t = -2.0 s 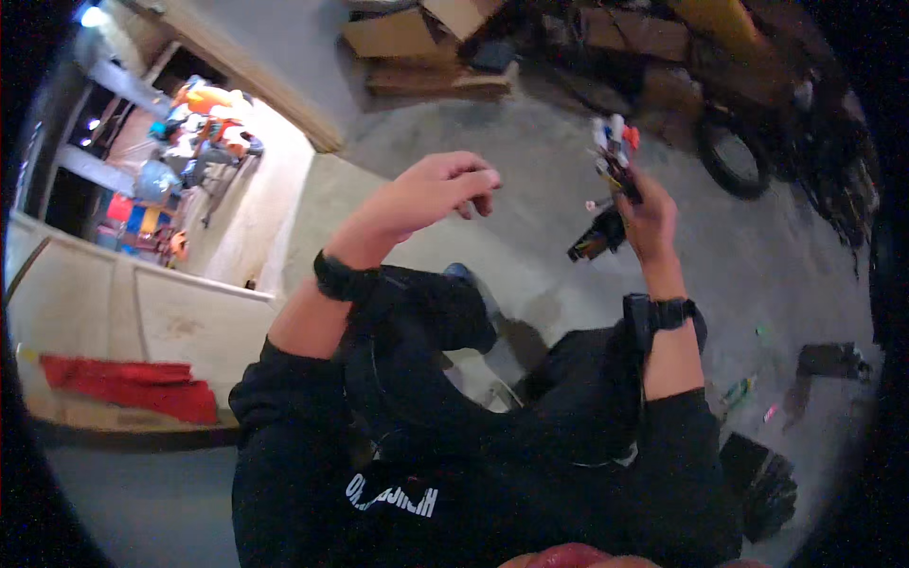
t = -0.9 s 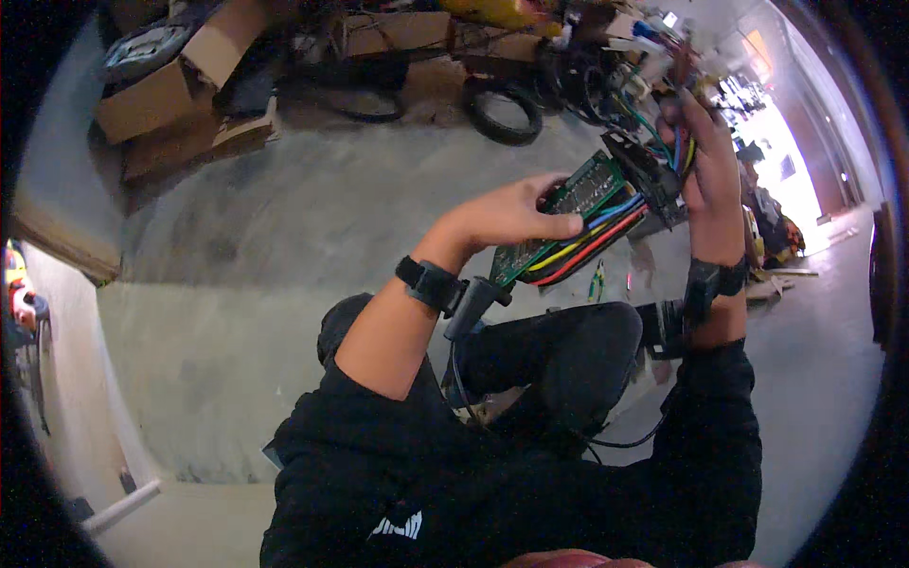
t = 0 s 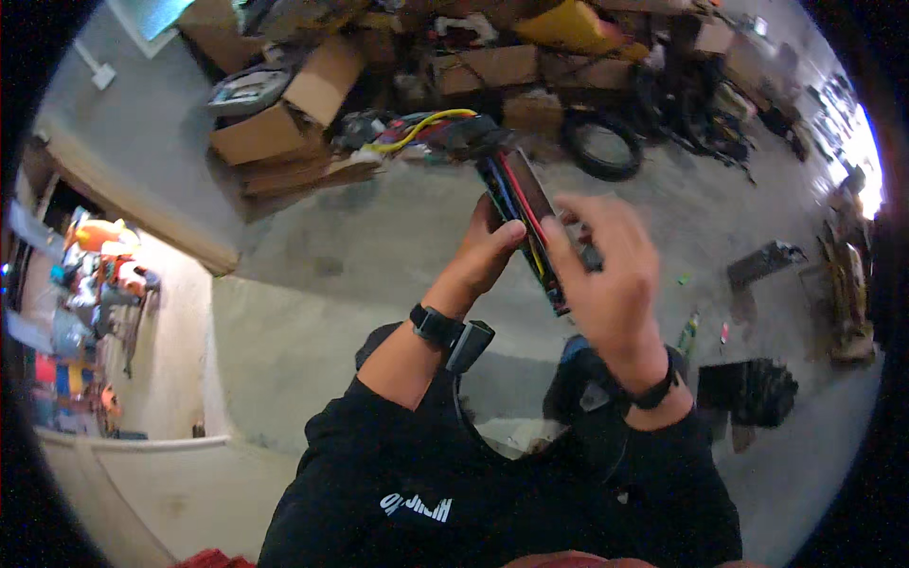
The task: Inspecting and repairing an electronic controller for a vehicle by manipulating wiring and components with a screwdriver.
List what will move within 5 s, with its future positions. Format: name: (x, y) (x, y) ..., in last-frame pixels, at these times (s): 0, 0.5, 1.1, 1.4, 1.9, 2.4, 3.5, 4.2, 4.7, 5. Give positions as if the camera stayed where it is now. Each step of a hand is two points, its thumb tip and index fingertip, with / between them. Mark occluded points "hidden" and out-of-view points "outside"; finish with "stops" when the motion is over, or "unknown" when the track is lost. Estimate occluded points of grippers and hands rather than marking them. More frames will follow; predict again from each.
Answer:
controller circuit board with colored wires: (523, 213) (442, 205) (431, 198) (452, 207) (493, 260) (551, 275) (557, 275) stops
screwdriver with dark green handle: (587, 253) (526, 253) (499, 243) (519, 253) (678, 181) (627, 165) (600, 178) stops
left hand: (523, 223)/(518, 186) (470, 230)/(437, 199) (450, 195)/(464, 201) (475, 195)/(477, 206) (483, 216)/(514, 236) (551, 231)/(573, 258) (562, 229)/(583, 253) (566, 241)/(580, 269) (564, 246)/(577, 269) (567, 248)/(571, 273)
right hand: (555, 223)/(565, 195) (489, 254)/(484, 215) (473, 227)/(462, 207) (486, 233)/(479, 212) (700, 154)/(734, 102) (639, 134)/(663, 86) (601, 145)/(620, 108) (604, 147)/(602, 110) (607, 168)/(596, 140) (605, 165)/(597, 140)

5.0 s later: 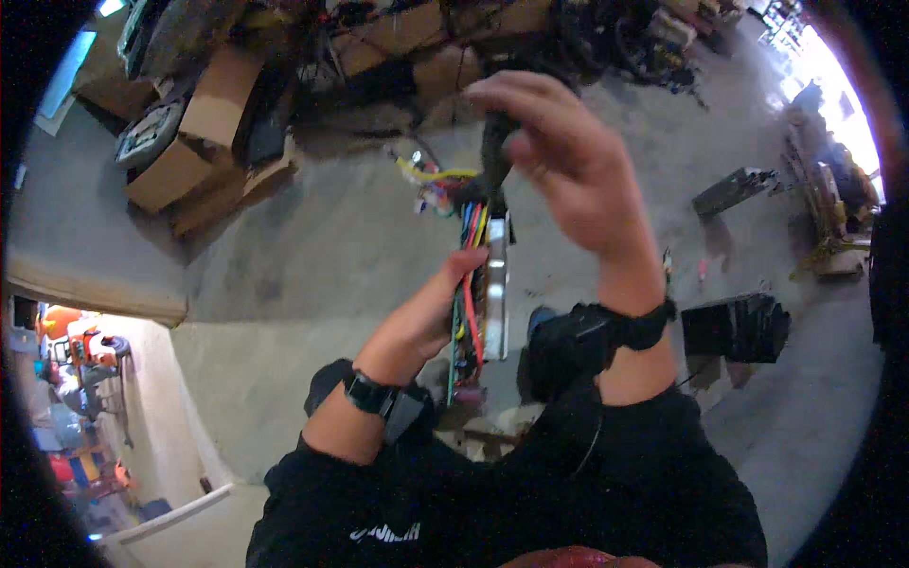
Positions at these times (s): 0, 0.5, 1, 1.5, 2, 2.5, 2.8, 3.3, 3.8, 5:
left hand: (481, 249)/(495, 275) (482, 245)/(501, 262) (483, 244)/(499, 264) (485, 239)/(503, 268) (494, 242)/(512, 268) (499, 247)/(517, 271) (493, 236)/(509, 270) (496, 236)/(513, 269) (492, 238)/(514, 271) (481, 241)/(496, 266)
right hand: (502, 140)/(481, 104) (504, 147)/(482, 103) (501, 154)/(475, 107) (495, 137)/(477, 97) (510, 131)/(485, 90) (515, 139)/(509, 88) (528, 126)/(506, 90) (524, 124)/(501, 88) (517, 120)/(494, 86) (503, 106)/(484, 75)

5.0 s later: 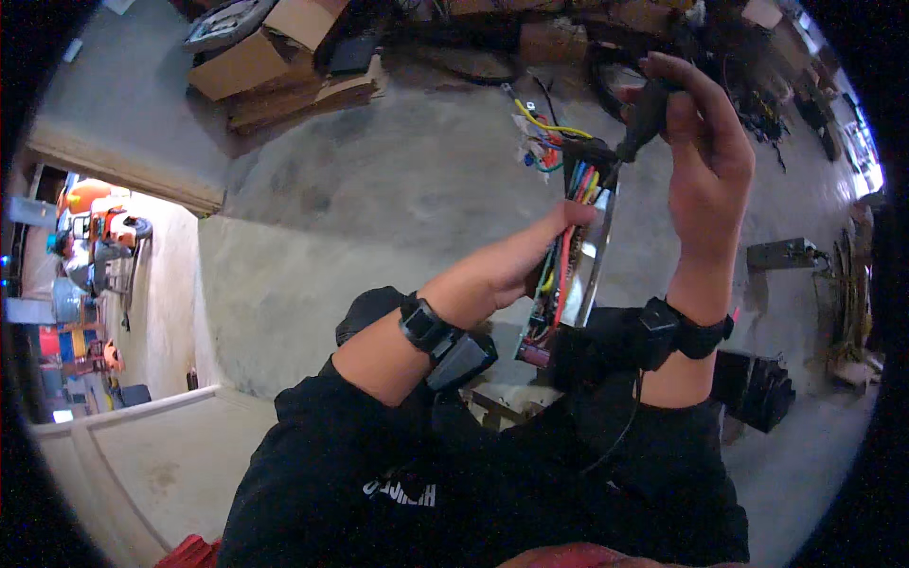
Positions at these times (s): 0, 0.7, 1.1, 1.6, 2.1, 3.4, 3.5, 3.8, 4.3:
controller circuit board with colored wires: (571, 253) (559, 252) (559, 252) (561, 254) (555, 237) (555, 241) (553, 242) (546, 241) (545, 237)
screwdriver with dark green handle: (636, 131) (652, 128) (643, 129) (655, 132) (587, 157) (584, 163) (582, 164) (579, 157) (566, 157)
left hand: (588, 211)/(588, 241) (577, 198)/(597, 225) (574, 200)/(593, 226) (579, 201)/(594, 230) (569, 188)/(577, 209) (571, 191)/(580, 212) (570, 190)/(580, 210) (568, 191)/(574, 207) (557, 191)/(565, 209)
right hand: (672, 96)/(659, 61) (670, 92)/(693, 49) (658, 92)/(682, 48) (684, 93)/(708, 53) (585, 175)/(600, 154) (582, 176)/(587, 140) (580, 176)/(586, 140) (580, 172)/(590, 143) (571, 178)/(582, 154)

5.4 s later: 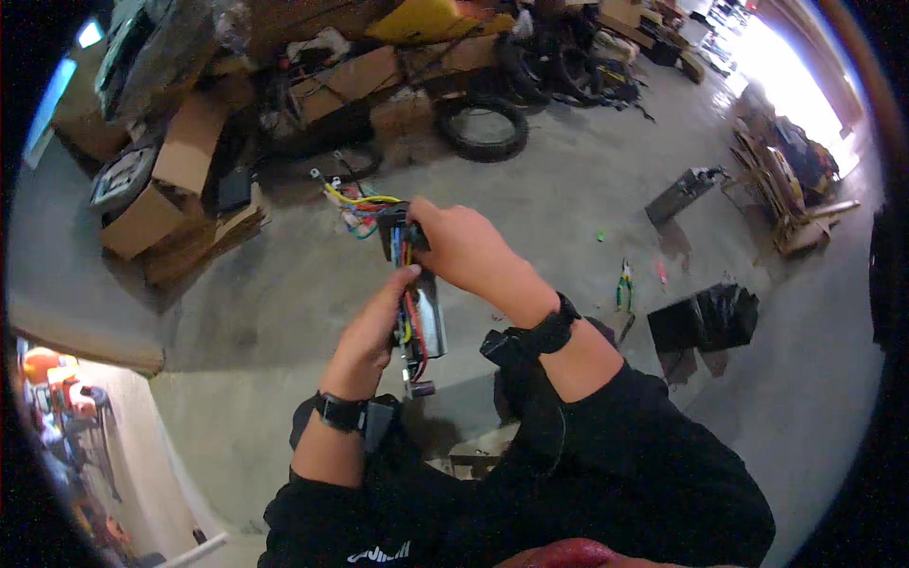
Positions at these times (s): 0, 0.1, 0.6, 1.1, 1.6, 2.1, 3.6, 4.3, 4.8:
screwdriver with dark green handle: (418, 236) (416, 238) (432, 233) (564, 126) (470, 248) (479, 257) (442, 240) (442, 246) (460, 235)
left hand: (411, 269)/(422, 281) (412, 269)/(424, 280) (419, 264)/(436, 277) (397, 261)/(421, 285) (389, 257)/(413, 282) (394, 260)/(420, 285) (429, 259)/(449, 283) (426, 262)/(442, 285) (435, 261)/(454, 286)
right hand: (423, 251)/(424, 220) (420, 254)/(419, 224) (432, 248)/(436, 220) (534, 123)/(538, 120) (449, 229)/(451, 220) (447, 219)/(453, 230) (445, 245)/(420, 218) (445, 256)/(420, 227) (450, 257)/(444, 230)

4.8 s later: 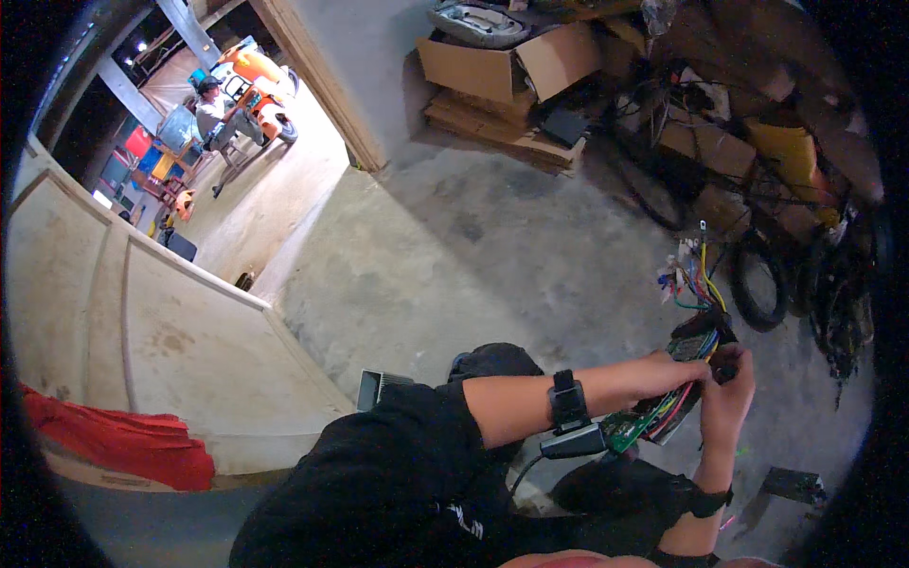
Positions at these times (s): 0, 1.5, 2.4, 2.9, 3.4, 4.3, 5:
controller circuit board with colored wires: (675, 386) (665, 385) (661, 388) (660, 385) (653, 386) (657, 382) (628, 336)
screwdriver with dark green handle: (724, 366) (718, 357) (705, 361) (713, 364) (697, 355) (702, 361) (646, 399)
left hand: (708, 369)/(691, 394) (702, 364)/(685, 390) (694, 373)/(676, 395) (688, 370)/(669, 387) (680, 371)/(668, 384) (683, 364)/(670, 381) (667, 301)/(661, 319)
right hand: (704, 371)/(721, 351) (708, 366)/(722, 342) (698, 367)/(713, 343) (698, 359)/(719, 342) (689, 365)/(716, 334) (690, 359)/(713, 343) (646, 388)/(649, 390)

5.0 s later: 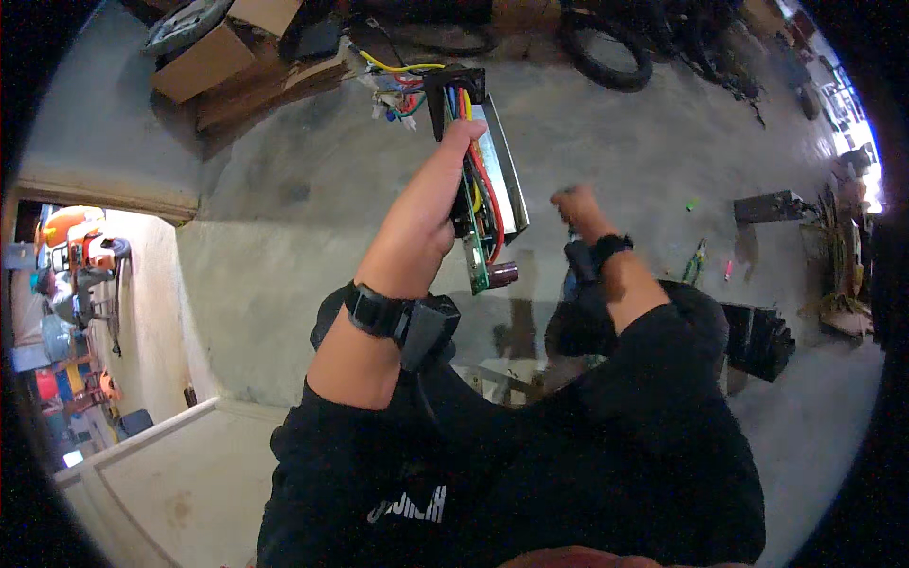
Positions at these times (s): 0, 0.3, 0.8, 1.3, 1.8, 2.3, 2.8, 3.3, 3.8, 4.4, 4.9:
controller circuit board with colored wires: (480, 182) (460, 183) (439, 195) (474, 190) (524, 177) (559, 232) (558, 226) (559, 235) (552, 251) stops
screwdriver with dark green handle: (570, 216) (555, 295) (558, 271) (559, 274) (637, 77) (663, 100) (671, 103) (656, 109) (638, 138) (664, 118) (663, 130)
left hand: (496, 117)/(508, 139) (426, 134)/(440, 151) (425, 133)/(451, 150) (464, 137)/(475, 143) (524, 115)/(549, 145) (565, 177)/(588, 209) (568, 169)/(586, 205) (571, 197)/(575, 223) (572, 193)/(585, 224) (570, 193)/(578, 228) (568, 195)/(577, 227)
right hand: (561, 206)/(566, 206) (533, 280)/(531, 289) (565, 251)/(562, 255) (549, 267)/(548, 270) (640, 58)/(653, 31) (644, 108)/(689, 49) (649, 108)/(712, 56) (639, 117)/(679, 51) (618, 157)/(663, 91) (648, 124)/(688, 72) (659, 155)/(682, 83)

